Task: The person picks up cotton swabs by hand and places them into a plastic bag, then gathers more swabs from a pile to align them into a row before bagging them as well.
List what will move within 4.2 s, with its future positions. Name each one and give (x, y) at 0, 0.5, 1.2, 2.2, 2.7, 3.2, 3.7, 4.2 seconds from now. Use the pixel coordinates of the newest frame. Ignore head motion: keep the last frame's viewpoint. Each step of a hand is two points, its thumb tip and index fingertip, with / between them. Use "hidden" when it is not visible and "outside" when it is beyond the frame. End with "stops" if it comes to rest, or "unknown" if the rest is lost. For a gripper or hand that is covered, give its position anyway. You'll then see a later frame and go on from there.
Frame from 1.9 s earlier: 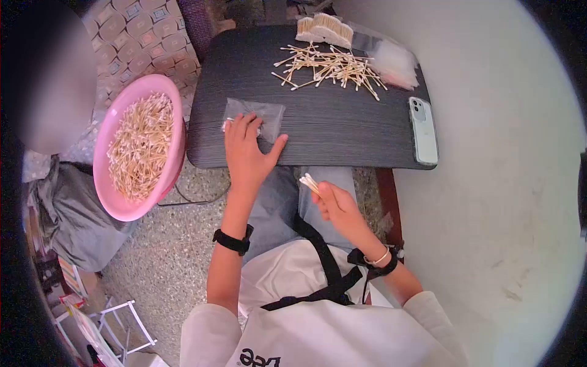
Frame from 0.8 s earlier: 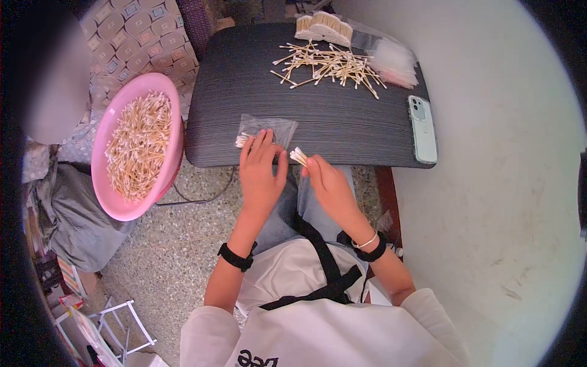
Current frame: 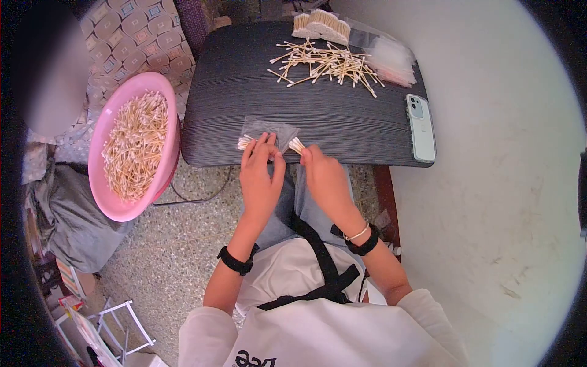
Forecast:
small bunch of cotton swabs: (298, 147) (291, 147) (283, 147) hidden hidden hidden hidden hidden
right hand: (303, 151)/(306, 160) (296, 149)/(303, 159) (289, 154)/(296, 154) (298, 161)/(293, 145) (292, 141)/(287, 132) (295, 141)/(294, 136) (296, 136)/(296, 130) (295, 137)/(297, 132)

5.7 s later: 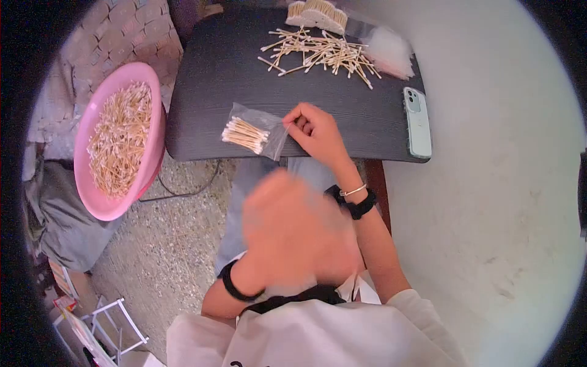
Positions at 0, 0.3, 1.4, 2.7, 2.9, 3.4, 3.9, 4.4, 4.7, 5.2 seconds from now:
small clear plastic bag with swabs: (255, 130) (256, 127) (231, 103) stops
loose heap of cotton swabs: (330, 52) (330, 52) (323, 62) (330, 87) (332, 103) (322, 103) (321, 103) (324, 102) (333, 102) (326, 115)
left hand: (335, 226)/(324, 219) (281, 143)/(274, 120) (254, 106)/(245, 92) (312, 89)/(310, 67) (318, 90)/(313, 68) (329, 108)/(323, 82) (324, 99)/(316, 79) (313, 92)/(310, 81) (316, 91)/(309, 73) (322, 98)/(312, 70)
right hand: (286, 126)/(289, 122) (288, 124)/(286, 106) (328, 82)/(333, 68) (351, 117)/(348, 97) (351, 127)/(346, 108) (325, 112)/(317, 96) (329, 86)/(337, 72) (337, 82)/(339, 78) (355, 97)/(354, 91) (331, 103)/(326, 92)

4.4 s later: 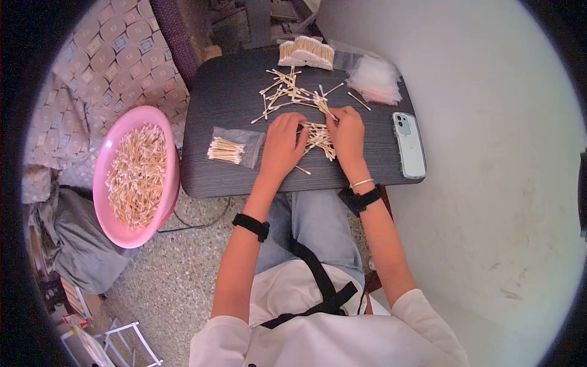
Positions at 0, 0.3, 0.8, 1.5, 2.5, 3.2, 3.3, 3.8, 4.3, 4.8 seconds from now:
loose heap of cotton swabs: (317, 138) (325, 137) (320, 150) (323, 151) (317, 154) (323, 152) (323, 152) (314, 151) (308, 140) (306, 126)
left hand: (306, 130)/(303, 120) (309, 129)/(301, 113) (315, 134)/(304, 109) (310, 138)/(309, 126) (307, 137)/(304, 125) (305, 130)/(301, 122) (305, 129)/(302, 123) (304, 131)/(305, 124) (302, 167)/(301, 135) (296, 166)/(313, 150)
right hand: (329, 117)/(330, 112) (346, 129)/(344, 124) (324, 138)/(318, 129) (304, 112)/(305, 100) (263, 109)/(263, 101) (332, 111)/(331, 94) (322, 109)/(320, 90) (307, 166)/(314, 133) (316, 152)/(316, 129) unknown

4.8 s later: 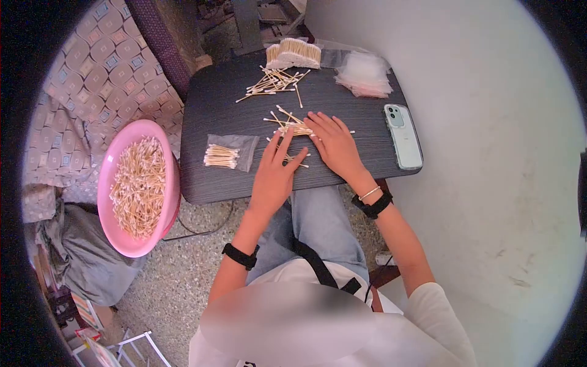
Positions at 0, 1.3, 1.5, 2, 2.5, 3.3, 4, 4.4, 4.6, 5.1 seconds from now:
loose heap of cotton swabs: (296, 127) (301, 128) (301, 128) (308, 129) stops
left hand: (290, 166)/(305, 149) (302, 161)/(308, 145) (302, 158)/(308, 143) (301, 159)/(307, 145) (299, 164)/(304, 154) (297, 183)/(304, 166) (303, 188)/(304, 165) (306, 185)/(302, 163) (305, 184)/(299, 161) (308, 190)/(303, 161)

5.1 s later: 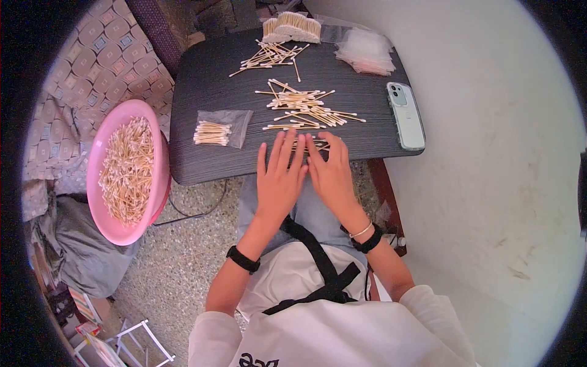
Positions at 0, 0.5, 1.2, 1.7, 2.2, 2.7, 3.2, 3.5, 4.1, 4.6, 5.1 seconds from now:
row of aligned cotton swabs: (307, 146) (306, 150) (307, 153) (309, 153) (306, 151) (293, 145) (296, 144) (296, 145) (295, 144) (303, 144) (301, 143)
left hand: (304, 167)/(300, 137) (296, 176)/(300, 147) (295, 176)/(300, 149) (297, 173)/(303, 144) (294, 178)/(301, 146) (293, 162)/(281, 131) (295, 160)/(284, 133) (300, 161)/(288, 132) (282, 143)/(276, 116) (287, 135)/(287, 127) (285, 132)/(290, 125)
right hand: (313, 160)/(309, 136) (313, 167)/(308, 144) (317, 168)/(311, 149) (325, 166)/(322, 156) (317, 146)/(311, 132) (298, 154)/(294, 129) (308, 155)/(306, 129) (302, 152)/(296, 128) (306, 147)/(297, 125) (319, 130)/(315, 117) (308, 126)/(303, 119)

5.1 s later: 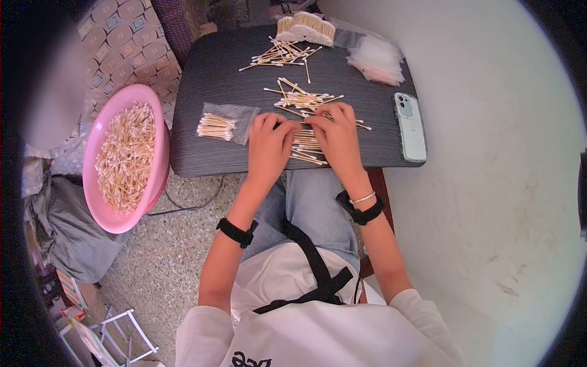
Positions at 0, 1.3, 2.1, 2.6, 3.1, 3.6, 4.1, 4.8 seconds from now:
left hand: (291, 132)/(297, 126) (297, 140)/(295, 122) (299, 135)/(300, 119) (297, 134)/(294, 118) (296, 133)/(298, 119) (282, 122)/(284, 109) (276, 123)/(277, 103) (298, 123)/(300, 110)
right hand: (315, 128)/(311, 121) (330, 134)/(325, 125) (322, 131)/(309, 119) (316, 131)/(302, 119) (313, 157)/(313, 128) (313, 153)/(314, 125) (310, 153)/(310, 122) (335, 121)/(334, 102)

